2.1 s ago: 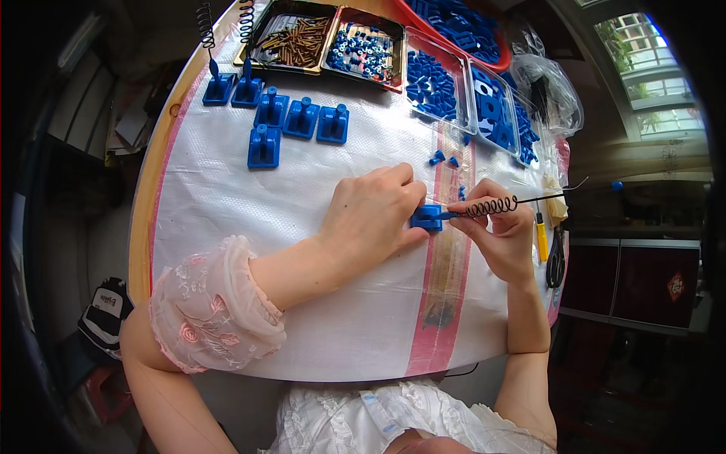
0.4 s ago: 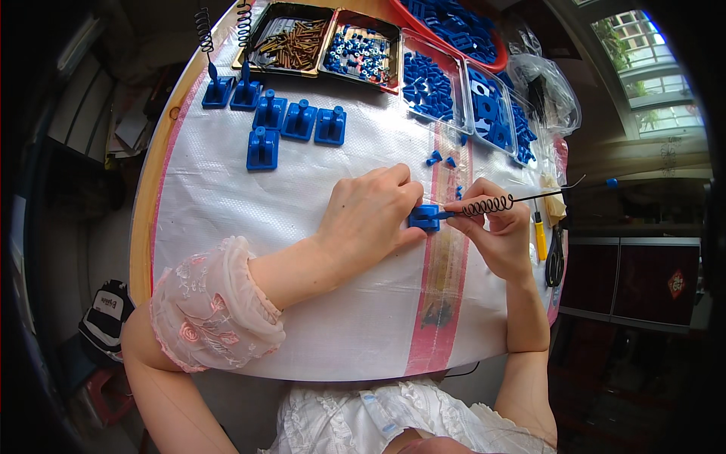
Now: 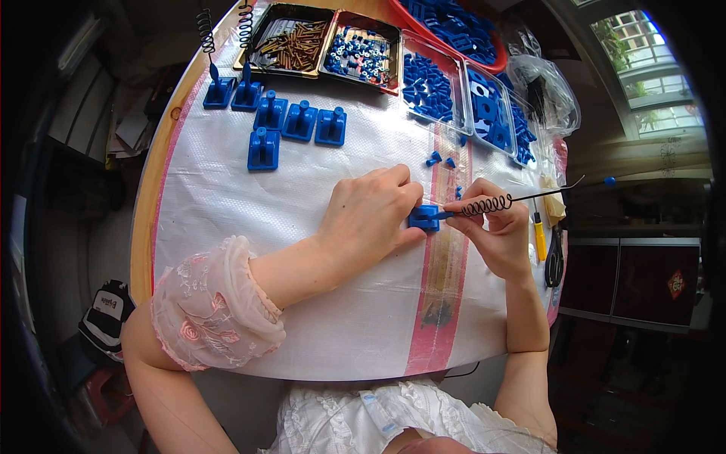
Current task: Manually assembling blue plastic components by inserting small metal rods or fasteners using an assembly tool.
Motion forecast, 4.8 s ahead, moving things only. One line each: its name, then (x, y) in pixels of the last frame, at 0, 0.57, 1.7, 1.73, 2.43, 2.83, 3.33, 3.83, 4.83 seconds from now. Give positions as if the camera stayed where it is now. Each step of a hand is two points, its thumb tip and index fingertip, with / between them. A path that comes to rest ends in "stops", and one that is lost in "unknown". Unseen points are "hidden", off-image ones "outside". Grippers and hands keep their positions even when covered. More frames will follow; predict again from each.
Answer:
black coiled antenna with blue base: (485, 205) (484, 205) (459, 196) (459, 196) (457, 195) (459, 195) (442, 191) (438, 186) (442, 183)

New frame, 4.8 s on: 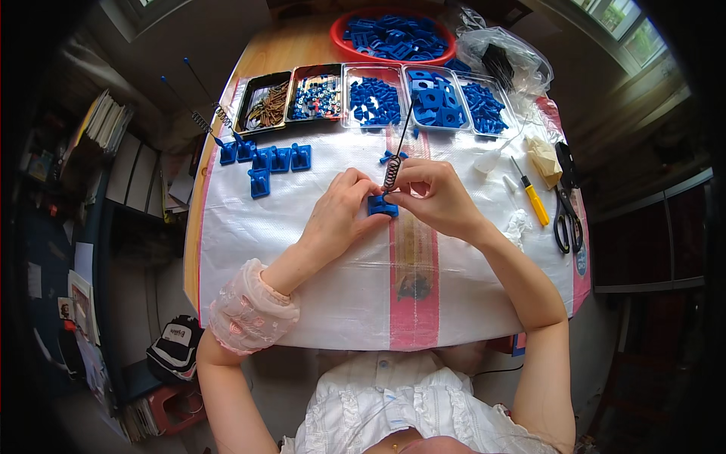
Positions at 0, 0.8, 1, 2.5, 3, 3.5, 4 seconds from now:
black coiled antenna with blue base: (391, 174) (413, 159) (427, 151) (459, 148) (454, 150) stops
left hand: (383, 218)/(376, 193) (395, 218)/(387, 192) (404, 221)/(398, 193) (405, 216)/(389, 194) (400, 212)/(380, 192) (394, 206)/(376, 188) (392, 206)/(378, 187)
right hand: (392, 199)/(391, 191) (402, 192)/(402, 185) (414, 187)/(409, 178) (430, 182)/(421, 171) (424, 181)/(418, 170) stops

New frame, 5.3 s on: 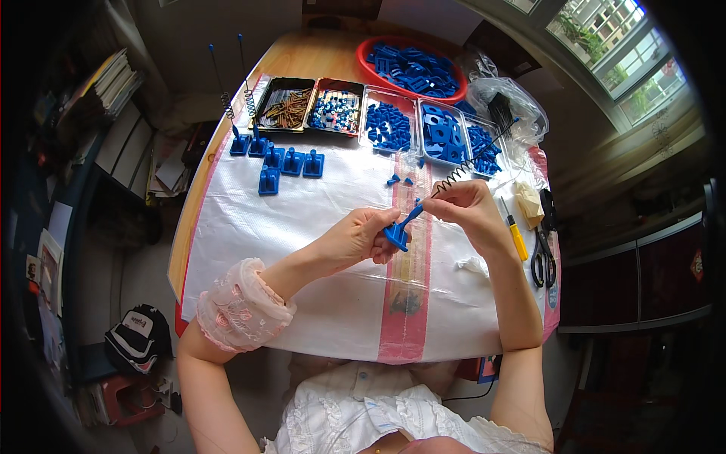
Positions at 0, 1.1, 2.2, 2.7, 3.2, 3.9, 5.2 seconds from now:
black coiled antenna with blue base: (451, 179) (456, 194) (457, 249) (454, 250) (452, 243) (453, 247) (457, 248)
left hand: (396, 204)/(405, 239) (407, 224)/(398, 216) (406, 256)/(409, 245) (405, 255)/(409, 245) (407, 255)/(406, 257) (402, 255)/(407, 246) (397, 249)/(405, 213)
right hand: (426, 205)/(424, 206) (424, 215)/(418, 206) (419, 257)/(417, 245) stops

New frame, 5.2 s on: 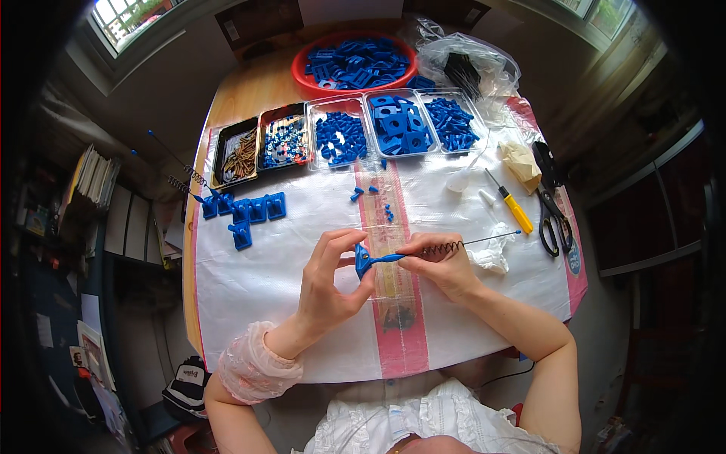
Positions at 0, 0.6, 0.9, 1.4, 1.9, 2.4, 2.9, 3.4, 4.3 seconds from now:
black coiled antenna with blue base: (438, 249) (439, 251) (436, 255) (436, 263) (436, 264) (436, 261) stops
left hand: (372, 269)/(364, 233) (374, 268)/(375, 249) (379, 272)/(382, 261) (379, 276)/(382, 265) (378, 276)/(384, 268) (377, 275)/(382, 270) stops
right hand: (403, 263)/(397, 252) (402, 263)/(397, 254) (400, 269)/(395, 261) (397, 274)/(393, 267) stops

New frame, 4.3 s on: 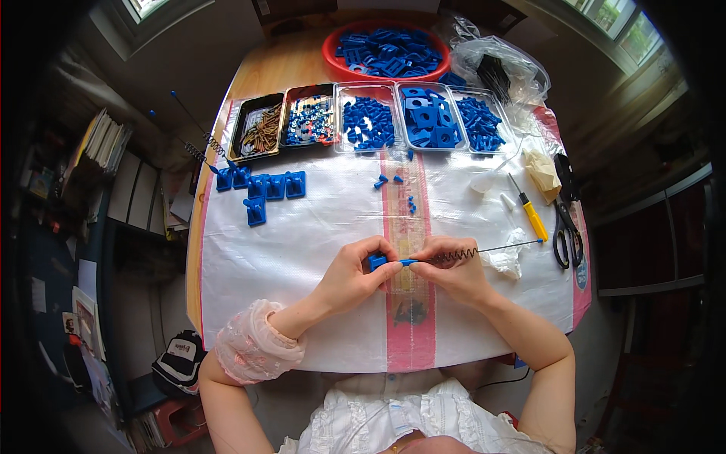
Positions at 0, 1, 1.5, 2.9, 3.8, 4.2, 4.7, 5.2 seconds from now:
left hand: (400, 267)/(396, 265) (401, 266)/(396, 265) (401, 266)/(396, 265) (402, 267)/(396, 265) (400, 267)/(396, 265) (401, 269)/(395, 266) (404, 271)/(399, 242) (399, 264)/(398, 264)

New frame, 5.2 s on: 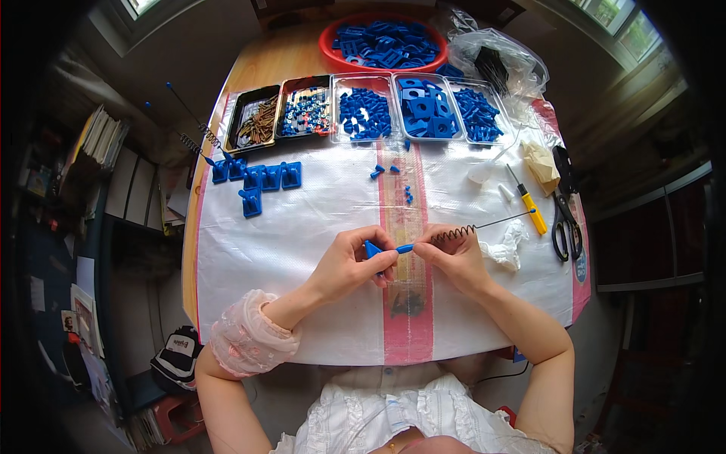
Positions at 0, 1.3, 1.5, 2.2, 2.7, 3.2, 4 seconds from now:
left hand: (395, 255)/(394, 255) (397, 258)/(393, 252) (396, 258)/(393, 252) (326, 201)/(325, 188) (188, 137)/(175, 128) (202, 119)/(209, 108) (183, 109)/(193, 96)

